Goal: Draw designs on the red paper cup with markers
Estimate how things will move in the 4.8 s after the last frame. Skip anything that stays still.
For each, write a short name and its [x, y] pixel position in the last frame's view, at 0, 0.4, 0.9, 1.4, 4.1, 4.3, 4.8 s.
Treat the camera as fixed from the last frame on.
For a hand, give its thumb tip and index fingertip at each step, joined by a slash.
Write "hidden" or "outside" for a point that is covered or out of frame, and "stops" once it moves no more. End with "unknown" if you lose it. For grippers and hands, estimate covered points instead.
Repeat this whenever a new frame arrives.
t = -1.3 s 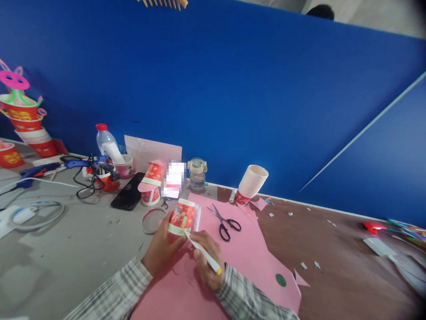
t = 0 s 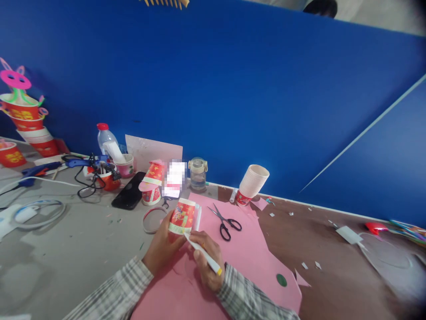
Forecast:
left hand: [188, 234]/[178, 209] [190, 233]/[181, 210] [188, 234]/[182, 210] [189, 234]/[180, 209] [187, 237]/[183, 218] [187, 235]/[181, 211] [188, 235]/[182, 210]
right hand: [197, 249]/[190, 240] [193, 253]/[186, 243] [193, 252]/[186, 242] [193, 252]/[187, 242] [194, 251]/[194, 232] [193, 250]/[194, 232] [199, 255]/[194, 236]

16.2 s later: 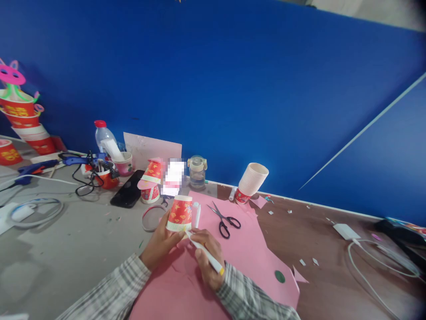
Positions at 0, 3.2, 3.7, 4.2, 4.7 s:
white marker with yellow end: [207, 254] [209, 248] [212, 242] [209, 240] [208, 246]
right hand: [199, 247]/[191, 240] [201, 242]/[191, 240] [209, 238]/[203, 224] [201, 236]/[200, 226] [198, 241]/[197, 227]

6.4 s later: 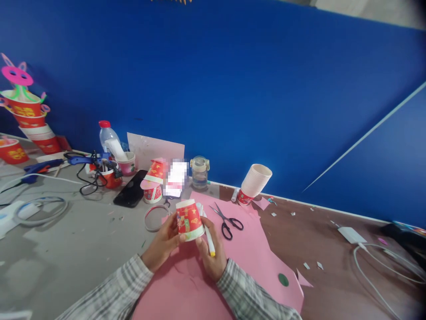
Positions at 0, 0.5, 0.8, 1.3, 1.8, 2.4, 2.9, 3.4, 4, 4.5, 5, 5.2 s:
red patterned paper cup: [190, 220] [190, 227] [190, 228] [189, 234] [186, 228] [185, 227] [186, 230] [188, 229] [184, 228] stops
white marker with yellow end: [209, 238] [209, 235] [212, 234] [212, 234] [214, 250] [222, 237] [209, 254] [205, 265] [204, 257] [204, 248] stops
left hand: [186, 234]/[184, 209] [195, 256]/[184, 208] [196, 260]/[179, 208] [195, 250]/[182, 209] [193, 241]/[179, 207] [193, 240]/[177, 205] [193, 248]/[180, 208] [194, 248]/[176, 206] [191, 241]/[176, 206] stops
right hand: [198, 236]/[200, 218] [198, 235]/[203, 216] [202, 232]/[202, 217] [204, 233]/[203, 217] [216, 250]/[198, 239] [216, 230]/[210, 220] [201, 241]/[200, 230] [201, 247]/[195, 239] [198, 245]/[197, 235] [200, 242]/[199, 228] stops

